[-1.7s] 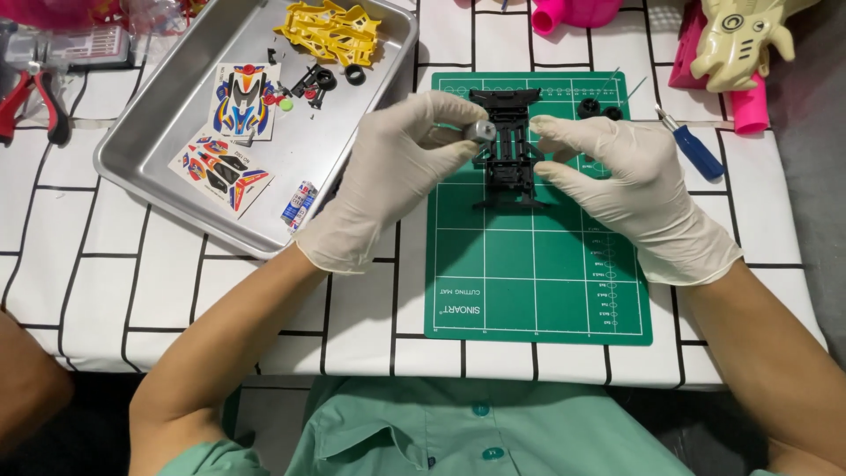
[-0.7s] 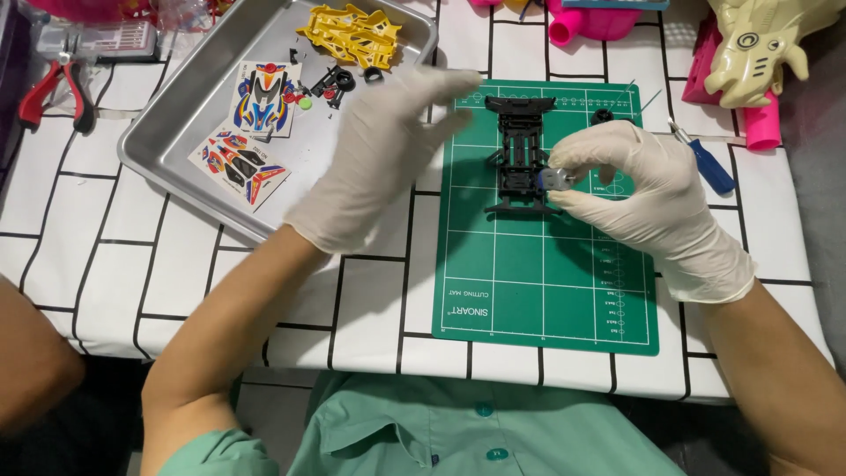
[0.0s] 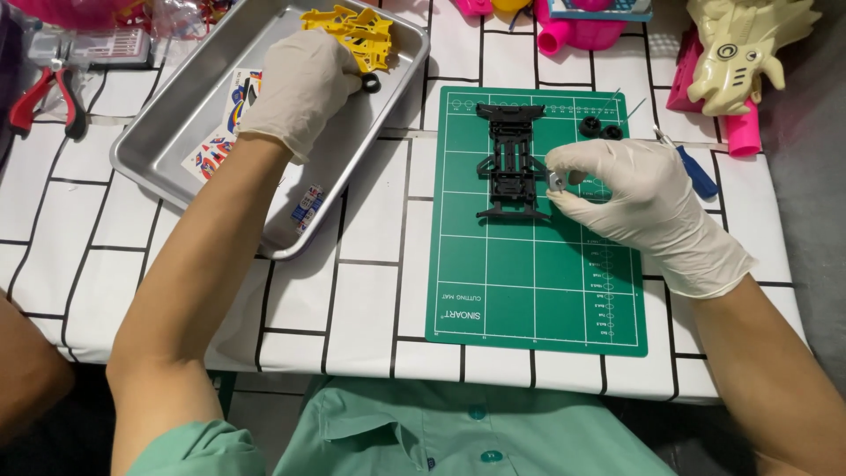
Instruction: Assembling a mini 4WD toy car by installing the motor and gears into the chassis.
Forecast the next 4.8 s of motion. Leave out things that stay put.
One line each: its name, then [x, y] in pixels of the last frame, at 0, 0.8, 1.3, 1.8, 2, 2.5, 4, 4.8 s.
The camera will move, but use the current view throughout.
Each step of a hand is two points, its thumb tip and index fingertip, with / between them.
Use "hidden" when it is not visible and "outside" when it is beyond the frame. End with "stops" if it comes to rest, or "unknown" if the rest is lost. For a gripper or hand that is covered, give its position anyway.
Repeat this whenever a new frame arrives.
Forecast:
small silver electric motor: [558, 180] [558, 177] [553, 185] [543, 192] stops
left hand: [356, 85]/[339, 90] [433, 110]/[441, 110] [498, 201]/[500, 187] [509, 207]/[498, 185] [508, 207]/[508, 189] [514, 209]/[509, 190] [508, 192]/[511, 181] [511, 194]/[512, 182]
right hand: [554, 172]/[551, 167] [546, 188]/[549, 155] [537, 198]/[546, 172] [532, 213]/[536, 175] [532, 211]/[530, 169] [539, 208]/[529, 171] [536, 211]/[535, 170] [531, 206]/[538, 170]

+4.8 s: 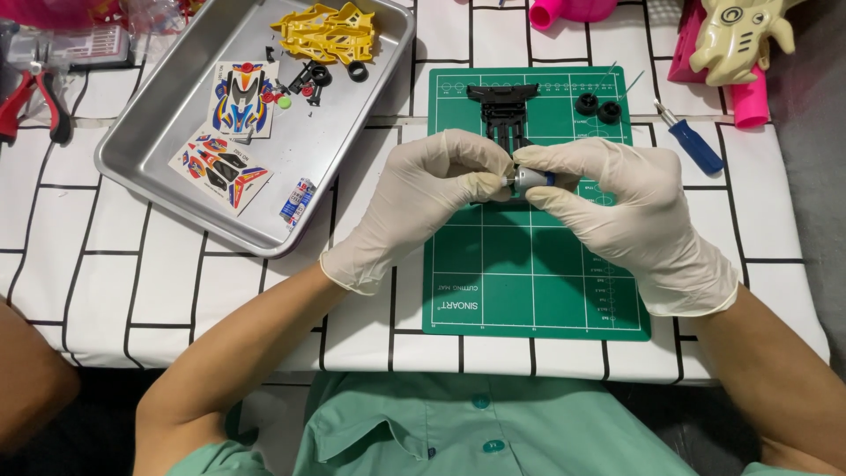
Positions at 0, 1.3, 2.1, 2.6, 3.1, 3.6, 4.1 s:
small silver electric motor: [530, 180] [520, 197] [520, 202] [518, 203] [516, 206] stops
left hand: [502, 184]/[502, 171] [503, 200]/[492, 190] [502, 204]/[489, 202] [498, 208]/[488, 206] [493, 210]/[487, 208] [512, 214]/[499, 204] [507, 215]/[490, 208]
right hand: [524, 195]/[529, 157] [521, 195]/[520, 176] [521, 199]/[520, 180] [523, 202]/[516, 184] stops

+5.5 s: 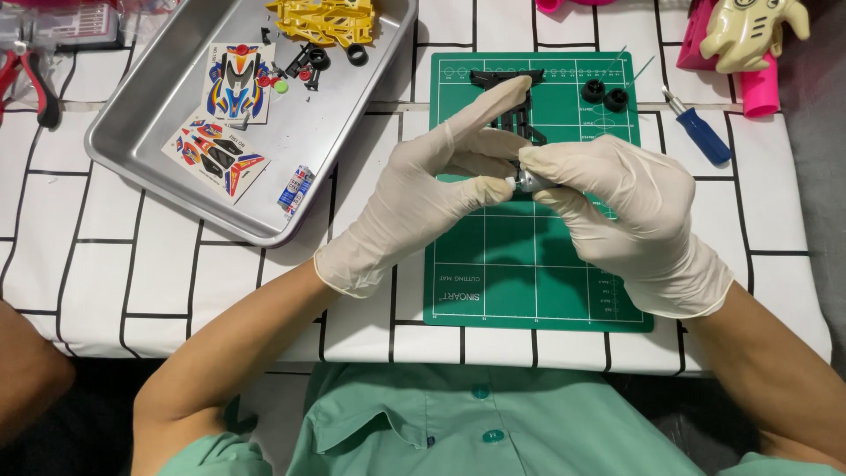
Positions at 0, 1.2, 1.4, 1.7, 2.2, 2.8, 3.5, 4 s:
small silver electric motor: [527, 181] [517, 208] [518, 207] [516, 204] [523, 187] [514, 198] [510, 207] [511, 204]
left hand: [517, 182]/[517, 83] [495, 221]/[534, 110] [497, 224]/[535, 109] [498, 222]/[527, 104] [502, 195]/[540, 136] [503, 213]/[559, 137] [496, 221]/[542, 164] [491, 215]/[557, 138]
right hand: [535, 178]/[536, 156] [522, 199]/[513, 186] [525, 193]/[510, 185] [529, 192]/[511, 181] [519, 186]/[522, 159] [508, 188]/[506, 169] [501, 202]/[496, 185] [503, 195]/[500, 178]

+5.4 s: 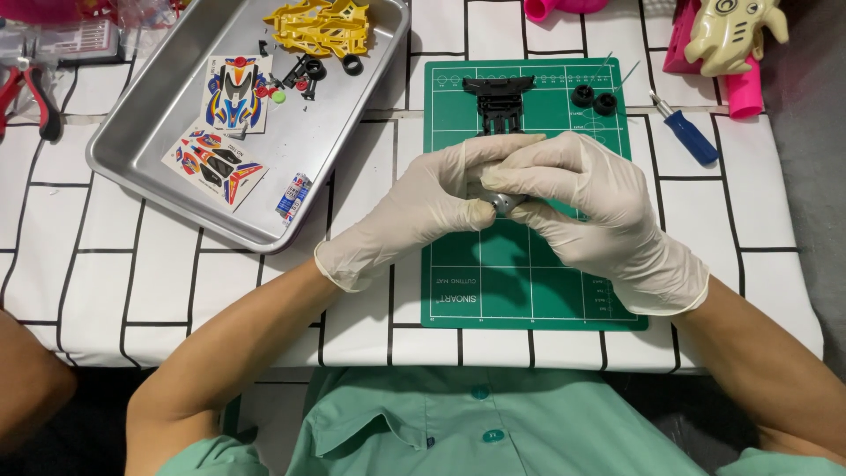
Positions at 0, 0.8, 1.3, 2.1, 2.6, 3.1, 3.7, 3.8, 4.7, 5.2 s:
small silver electric motor: [505, 202] [511, 219] [523, 237] [567, 217] stops
tiny white pinion gear: hidden hidden [505, 244] [548, 217] stops
left hand: [489, 217]/[541, 140] [512, 249]/[539, 154] [512, 271]/[542, 162] [487, 174]/[493, 147] [477, 160]/[480, 134] [274, 46]/[278, 34] [283, 93]/[295, 52] [281, 92]/[295, 51] [277, 83]/[315, 67] [282, 85]/[320, 69]
right hand: [495, 198]/[494, 176] [510, 220]/[496, 202] [525, 243]/[505, 231] [568, 225]/[562, 211] [562, 226]/[560, 201] [563, 198]/[567, 100] [549, 201]/[648, 34] [560, 187]/[654, 36] [552, 192]/[615, 33] [550, 195]/[608, 34]

